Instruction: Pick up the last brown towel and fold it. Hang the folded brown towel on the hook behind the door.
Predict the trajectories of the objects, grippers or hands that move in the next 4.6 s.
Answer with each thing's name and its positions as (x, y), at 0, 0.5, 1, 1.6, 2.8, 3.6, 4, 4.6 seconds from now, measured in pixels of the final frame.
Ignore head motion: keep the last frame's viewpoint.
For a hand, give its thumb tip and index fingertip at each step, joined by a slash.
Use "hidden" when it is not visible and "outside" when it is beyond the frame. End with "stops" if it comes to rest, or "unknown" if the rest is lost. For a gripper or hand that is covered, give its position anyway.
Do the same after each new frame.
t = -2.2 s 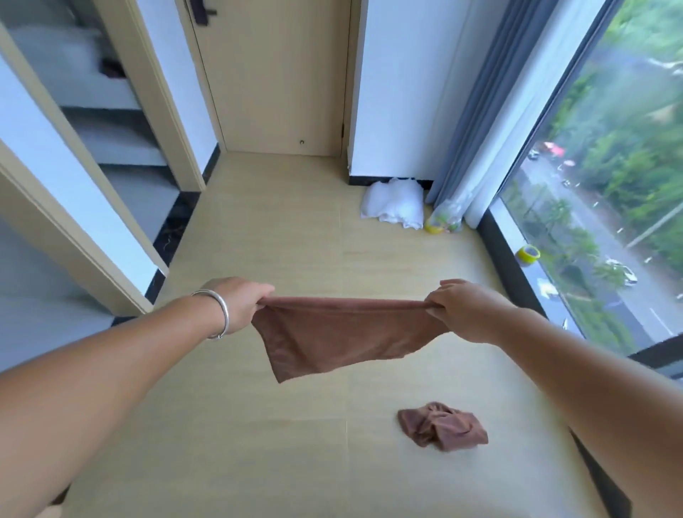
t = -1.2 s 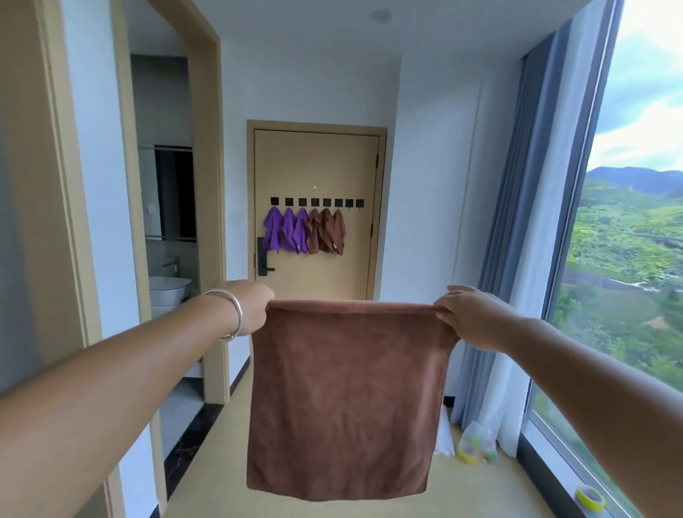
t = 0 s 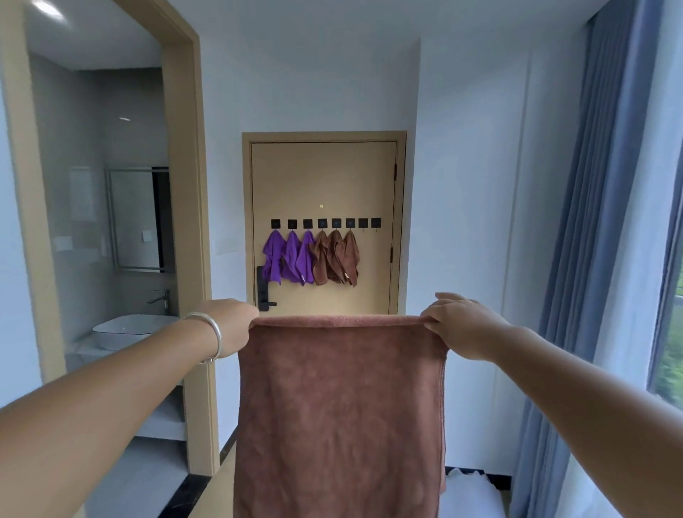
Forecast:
brown towel: (341, 422) (311, 340) (325, 320) (347, 288) (357, 262) (359, 247) (361, 245) (364, 254)
left hand: (232, 318)/(241, 330) (247, 284)/(251, 292) (273, 274)/(276, 279) (306, 260)/(308, 264) (333, 241)/(337, 244) (343, 231)/(355, 229) (349, 233)/(352, 231) (354, 247)/(359, 244)
right hand: (425, 317)/(423, 322) (373, 282)/(371, 289) (372, 273)/(373, 280) (382, 258)/(382, 265) (382, 237)/(379, 241) (375, 230)/(369, 228) (371, 231)/(369, 226) (369, 246)/(367, 244)

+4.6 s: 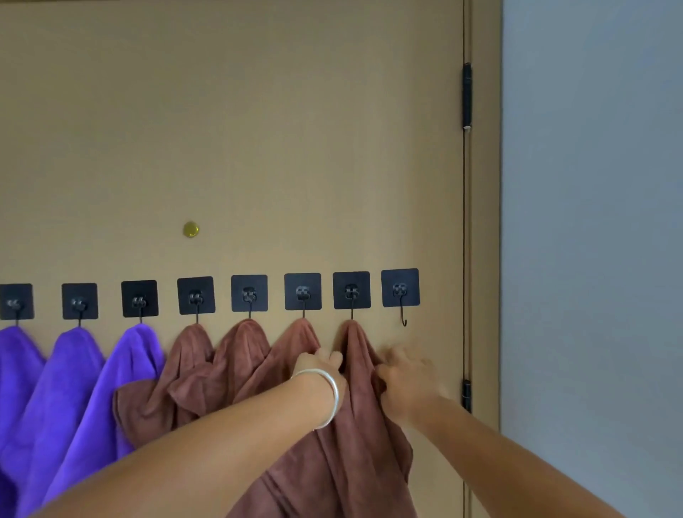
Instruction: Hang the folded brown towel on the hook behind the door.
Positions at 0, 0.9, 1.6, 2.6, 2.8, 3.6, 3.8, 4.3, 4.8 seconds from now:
left hand: (322, 400)/(340, 373) (450, 364)/(466, 340) unknown
right hand: (381, 383)/(370, 367) (533, 407)/(516, 374) unknown

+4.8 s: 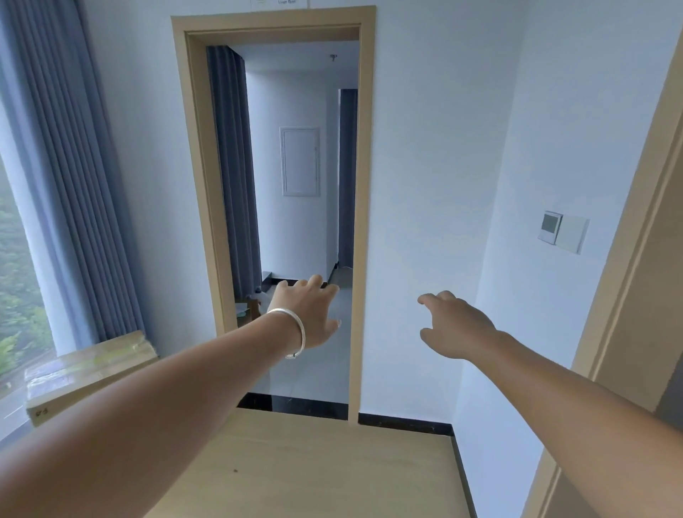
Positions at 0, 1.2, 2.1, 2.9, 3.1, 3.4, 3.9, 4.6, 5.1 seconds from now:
left hand: (340, 315)/(332, 289) (262, 252)/(250, 239) (56, 344)/(22, 340) outside outside outside outside outside outside
right hand: (429, 324)/(420, 294) (297, 248)/(289, 237) (116, 318)/(92, 312) (90, 468)/(71, 482) (99, 507)/(85, 517) outside outside outside outside

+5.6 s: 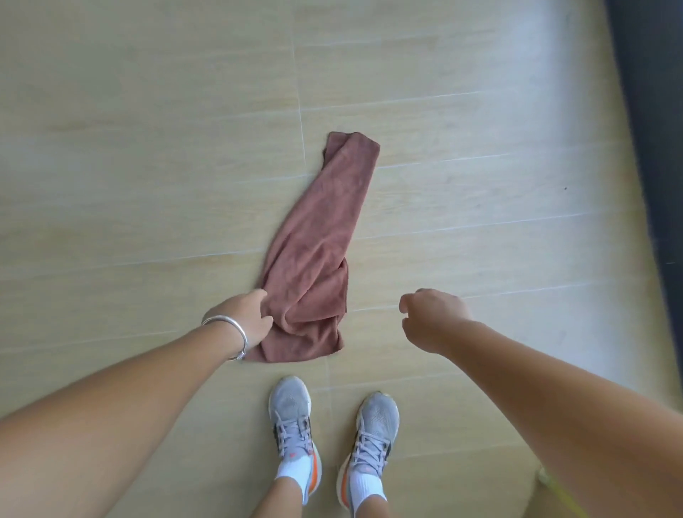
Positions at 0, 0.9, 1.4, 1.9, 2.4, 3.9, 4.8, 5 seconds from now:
brown towel: (316, 254) (307, 278) (303, 270) (253, 210) outside (303, 286) (291, 225) (291, 233)
left hand: (269, 314)/(264, 293) (251, 358)/(264, 332) (231, 358)/(249, 350) (113, 203)/(128, 203) outside (256, 254)/(248, 231) (259, 278)/(272, 255) (252, 291)/(264, 266)
right hand: (412, 312)/(402, 307) (316, 361)/(310, 338) (339, 364)/(333, 364) (345, 158)/(336, 161) outside (342, 234)/(338, 217) (345, 272)/(337, 249) (348, 279)/(342, 261)

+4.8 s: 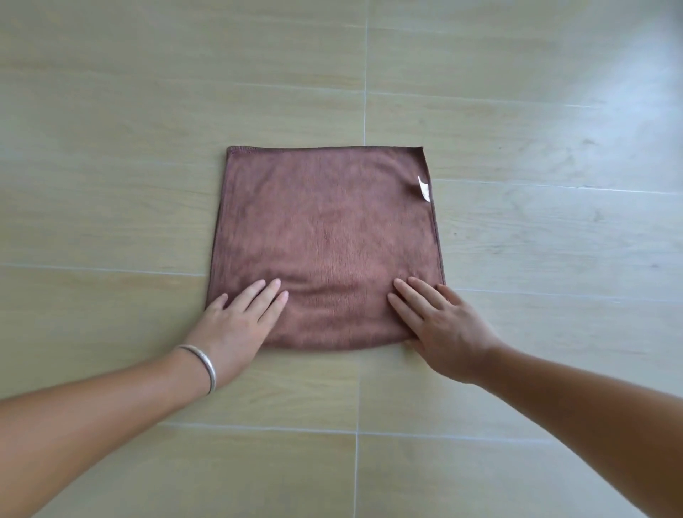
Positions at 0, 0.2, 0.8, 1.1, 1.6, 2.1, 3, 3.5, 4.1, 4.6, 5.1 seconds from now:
left hand: (247, 330)/(282, 290) (226, 355)/(263, 308) unknown
right hand: (414, 346)/(401, 300) (421, 362)/(411, 323) unknown

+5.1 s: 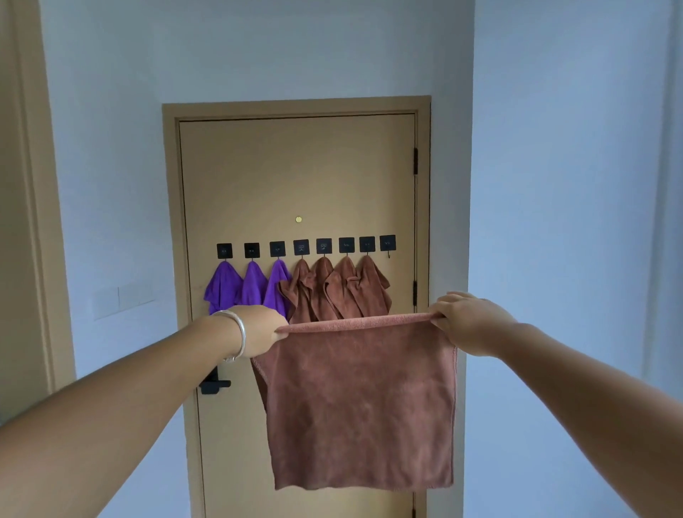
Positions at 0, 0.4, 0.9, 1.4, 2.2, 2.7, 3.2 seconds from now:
brown towel: (360, 404) (372, 385) (383, 315) (393, 296) (390, 294) (395, 298) (391, 303)
left hand: (287, 326)/(273, 341) (320, 313)/(310, 323) (339, 272)/(353, 275) (363, 269)/(370, 269) (383, 268)/(384, 263) (389, 279)/(390, 271) (378, 280)/(379, 273)
right hand: (431, 311)/(428, 315) (427, 309)/(426, 311) (425, 267)/(425, 271) (412, 252)/(410, 253) (398, 267)/(397, 268) (396, 278)/(395, 275) (395, 278)/(395, 273)

